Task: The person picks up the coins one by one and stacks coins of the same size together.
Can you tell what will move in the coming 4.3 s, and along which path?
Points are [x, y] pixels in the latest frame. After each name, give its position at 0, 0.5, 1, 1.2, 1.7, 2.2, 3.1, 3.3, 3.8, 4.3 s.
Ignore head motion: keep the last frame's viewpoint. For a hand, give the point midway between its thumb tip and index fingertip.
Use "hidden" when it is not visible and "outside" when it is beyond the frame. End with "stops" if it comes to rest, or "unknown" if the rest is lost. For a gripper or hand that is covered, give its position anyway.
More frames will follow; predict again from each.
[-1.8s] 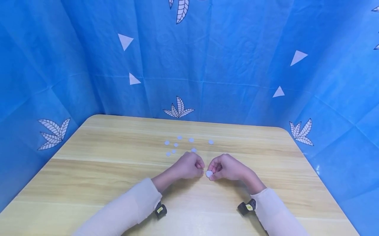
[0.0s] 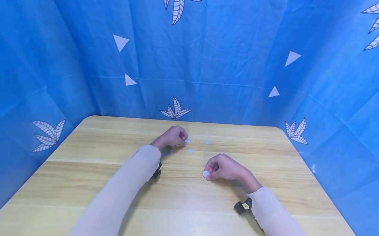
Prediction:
silver coin: [188, 141] [189, 141] [188, 141] [188, 141] [189, 140] [190, 140] [187, 140] [186, 141] [185, 145] [188, 154]
left hand: [184, 142] [186, 142] [186, 142] [186, 143] [187, 141] [187, 139] [183, 139] [182, 140] [183, 145] [184, 153]

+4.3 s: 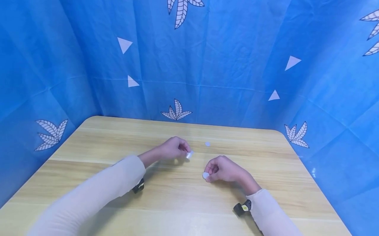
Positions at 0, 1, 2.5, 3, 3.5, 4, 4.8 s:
silver coin: [188, 155] [192, 170] [205, 173] [206, 174] hidden hidden hidden
left hand: [184, 154] [189, 170] [201, 174] [201, 175] [198, 173] [199, 177] [201, 177]

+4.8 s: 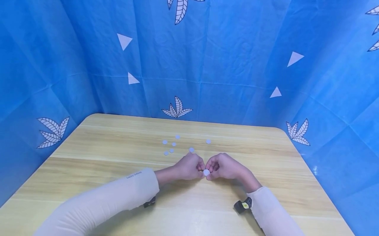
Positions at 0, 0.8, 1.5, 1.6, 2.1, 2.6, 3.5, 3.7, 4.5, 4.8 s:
right hand: [205, 177] [206, 176] [209, 174] [210, 174] [212, 163] [212, 150] [206, 141] stops

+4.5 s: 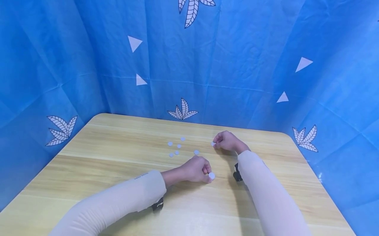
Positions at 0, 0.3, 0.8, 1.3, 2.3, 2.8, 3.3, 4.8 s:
silver coin: [214, 144] [214, 143] [213, 143] [215, 144] [215, 146] [216, 151] [220, 157] [222, 170]
right hand: [212, 145] [213, 145] [213, 145] [213, 143] [214, 146] [215, 151] [218, 157] [221, 170]

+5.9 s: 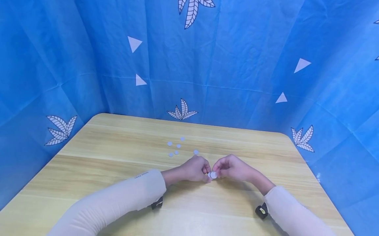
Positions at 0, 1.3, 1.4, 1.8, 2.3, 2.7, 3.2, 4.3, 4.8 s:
left hand: [208, 179] [207, 179] [207, 179] [207, 179] [207, 179] [207, 179] [208, 178] [192, 156] [181, 148]

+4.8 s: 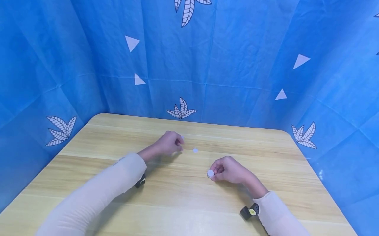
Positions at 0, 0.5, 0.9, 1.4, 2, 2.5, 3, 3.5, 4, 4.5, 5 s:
silver coin: [169, 142] [169, 142] [169, 142] [170, 143] [169, 143] [167, 144] [164, 147] [165, 151] [165, 155] [166, 158] [169, 160]
left hand: [180, 147] [170, 142] [168, 142] [168, 142] [167, 143] [165, 145] [162, 148] [162, 153] [162, 156] [163, 159] [166, 162]

